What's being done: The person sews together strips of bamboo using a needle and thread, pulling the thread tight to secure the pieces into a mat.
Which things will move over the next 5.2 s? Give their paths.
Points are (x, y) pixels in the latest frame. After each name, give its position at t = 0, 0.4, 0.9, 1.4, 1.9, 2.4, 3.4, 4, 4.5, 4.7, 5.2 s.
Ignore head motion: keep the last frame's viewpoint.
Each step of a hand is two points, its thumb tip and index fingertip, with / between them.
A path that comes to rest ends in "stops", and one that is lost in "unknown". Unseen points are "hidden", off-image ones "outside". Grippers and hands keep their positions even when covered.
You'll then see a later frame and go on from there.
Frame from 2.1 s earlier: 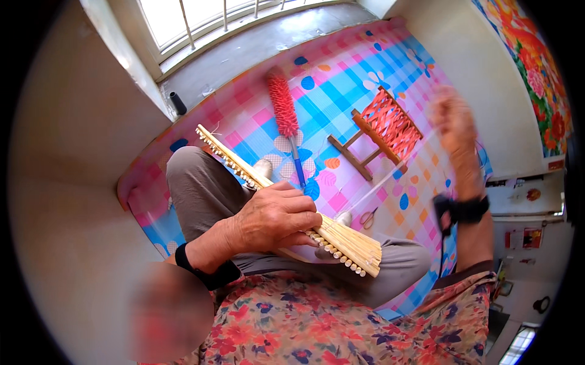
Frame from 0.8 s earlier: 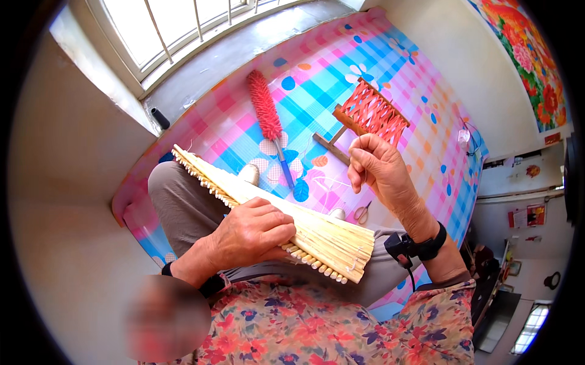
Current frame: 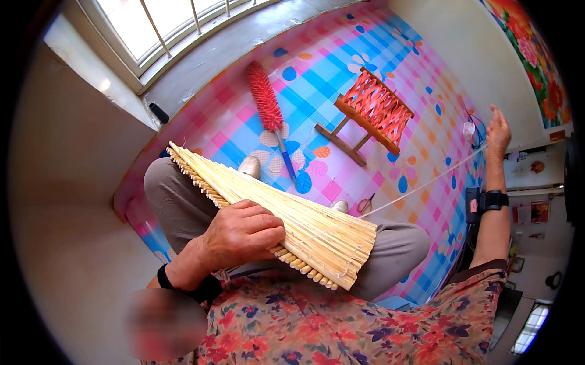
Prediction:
bamboo strip mat: (279, 217) (282, 204) (274, 212) (276, 212) (282, 215) (281, 209) (298, 212) (319, 231) (331, 230) (312, 211) (280, 207)
needle with white thread: (475, 153) (419, 162) (303, 233) (299, 236) (324, 238) (319, 210) (389, 193) (465, 247) (477, 262) (480, 255) (480, 239)
left hand: (278, 251)/(281, 233) (295, 236)/(297, 216) (283, 254)/(289, 237) (281, 261)/(285, 244) (288, 265)/(299, 250) (288, 271)/(303, 259) (284, 262)/(304, 251) (290, 269)/(318, 259) (301, 266)/(334, 256) (291, 258)/(321, 250) (261, 257)/(278, 249)
right hand: (495, 111)/(490, 106) (422, 146)/(417, 135) (315, 241)/(299, 231) (309, 245)/(307, 240) (331, 243)/(330, 239) (321, 188)/(318, 211) (403, 210)/(401, 210) (469, 249)/(468, 249) (478, 265)/(477, 267) (482, 260)/(482, 262) (496, 234)/(494, 237)

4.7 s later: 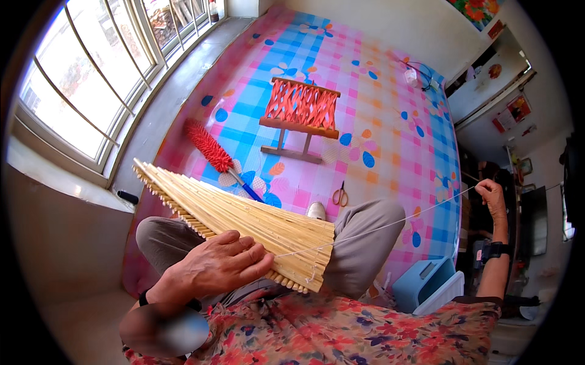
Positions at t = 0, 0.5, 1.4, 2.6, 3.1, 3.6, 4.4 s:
bamboo strip mat: (245, 226) (236, 234) (216, 216) (234, 232) stops
needle with white thread: (472, 184) (463, 169) (315, 214) (255, 267) (250, 263) (250, 259) (252, 271)
left hand: (252, 272)/(271, 256) (240, 281)/(250, 270) (311, 223)/(315, 184) (226, 284)/(228, 268) (222, 276)/(227, 271) (223, 279)/(226, 272) (227, 283)/(225, 271)
right hand: (477, 187)/(477, 189) (476, 156)/(476, 159) (327, 213)/(326, 206) (266, 272)/(260, 263) (260, 266)/(264, 259) (263, 267)/(255, 256) (270, 272)/(259, 270)

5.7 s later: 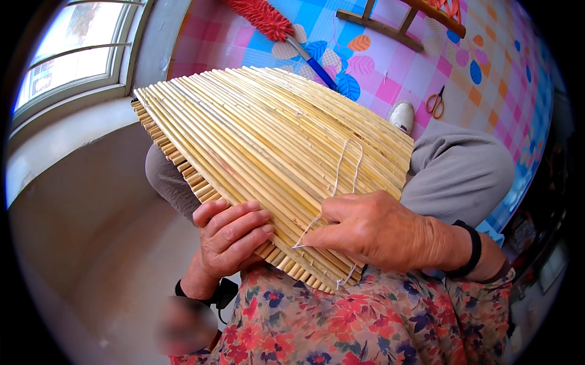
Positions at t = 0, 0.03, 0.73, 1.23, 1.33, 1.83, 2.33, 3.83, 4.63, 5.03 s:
bamboo strip mat: (279, 160) (279, 160) (265, 158) (248, 166) (244, 165) (246, 164) (248, 157) (255, 68) (256, 62) (260, 82)
needle with white thread: (302, 245) (302, 246) (301, 240) (313, 230) (319, 226) (332, 222) (332, 224) (428, 77) (439, 132) (381, 140)
left hand: (270, 248)/(268, 227) (270, 248)/(268, 227) (277, 248)/(276, 225) (290, 244)/(288, 217) (292, 244)/(290, 217) (296, 241)/(294, 224) (296, 236)/(297, 223) (347, 92)/(346, 54) (362, 139)/(338, 100) (346, 155)/(333, 140)
right hand: (332, 245)/(312, 241) (333, 245)/(313, 241) (330, 244)/(328, 239) (345, 230)/(328, 230) (355, 221)/(333, 223) (365, 219)/(344, 220) (367, 223)/(341, 220) (437, 118)/(429, 109) (433, 124)/(426, 118) (399, 145)/(391, 137)

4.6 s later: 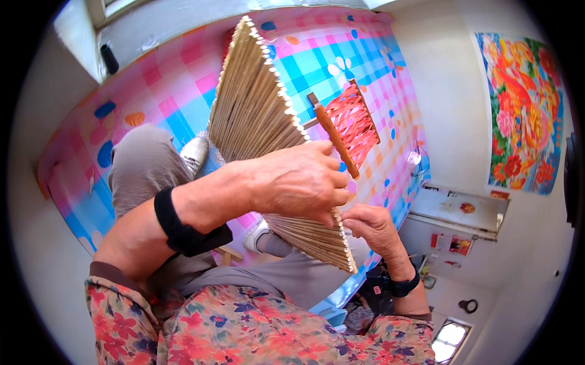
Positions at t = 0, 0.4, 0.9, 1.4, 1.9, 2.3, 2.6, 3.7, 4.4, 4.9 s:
bamboo strip mat: (279, 146) (274, 161) (267, 170) (264, 176) (294, 178) (321, 207) (308, 209) (309, 217) (306, 224) (317, 231)
needle with white thread: (346, 226) (316, 224) (300, 234) hidden hidden hidden hidden (329, 225) (281, 249) (323, 245)
left hand: (323, 221)/(325, 200) (303, 228)/(300, 217) (281, 239)/(288, 227) (280, 234)/(286, 224) (304, 210)/(313, 200) (343, 201)/(343, 193) (330, 202)/(328, 195) (335, 226)/(335, 224) (331, 235)/(328, 231) (333, 247)/(332, 244)
right hand: (343, 222)/(340, 219) (325, 229)/(321, 224) (306, 242)/(300, 233) (293, 237)/(296, 210) (311, 253)/(300, 245) (352, 209)/(340, 199) (330, 206)/(319, 211) (335, 226)/(323, 225) (289, 308)/(289, 304) (314, 257)/(322, 246)

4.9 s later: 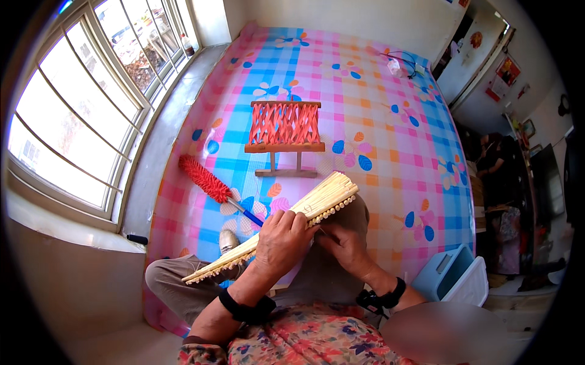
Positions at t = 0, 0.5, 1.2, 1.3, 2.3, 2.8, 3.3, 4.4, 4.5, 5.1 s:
bamboo strip mat: (274, 230) (273, 225) (273, 216) (271, 217) (252, 210) (261, 214) (266, 215) (271, 208) (265, 205) (253, 196)
needle with white thread: (320, 230) (323, 247) (329, 225) (354, 227) (443, 235) (474, 213) (485, 184) (310, 200) (304, 184) (289, 178)
left hand: (313, 227)/(301, 227) (312, 214)/(306, 206) (307, 207)/(302, 199) (300, 211)/(297, 197) (248, 187)/(239, 184) (262, 194)/(254, 192) (266, 198)/(261, 191) (261, 172)/(265, 171) (258, 167)/(265, 167) (250, 156)/(260, 159)
right hand: (320, 245)/(322, 231) (325, 266)/(323, 264) (323, 258)/(325, 258) (373, 242)/(366, 248) (456, 238)/(454, 238) (492, 214)/(490, 213) (511, 186)/(513, 180) (311, 171)/(304, 159) (306, 163)/(299, 152) (288, 157)/(287, 150)

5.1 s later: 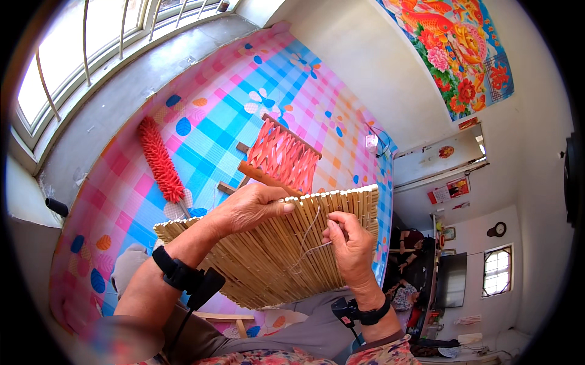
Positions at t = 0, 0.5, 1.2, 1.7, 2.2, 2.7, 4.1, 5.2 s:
needle with white thread: (322, 245) (315, 227) (291, 230) (303, 231) (303, 231) (330, 213) (289, 240) (301, 228)
left hand: (297, 207)/(290, 207) (300, 211)/(297, 204) (295, 214)/(282, 215) (288, 214)/(281, 214) (288, 218)/(278, 219) (290, 219)/(281, 218) (284, 219)/(274, 220) (283, 228)/(276, 218)
right hand: (330, 225)/(331, 216) (323, 224)/(327, 217) (290, 236)/(292, 236) (306, 226)/(309, 222) (311, 222)/(312, 222) (349, 209)/(347, 208) (287, 249)/(291, 240) (308, 233)/(309, 225)

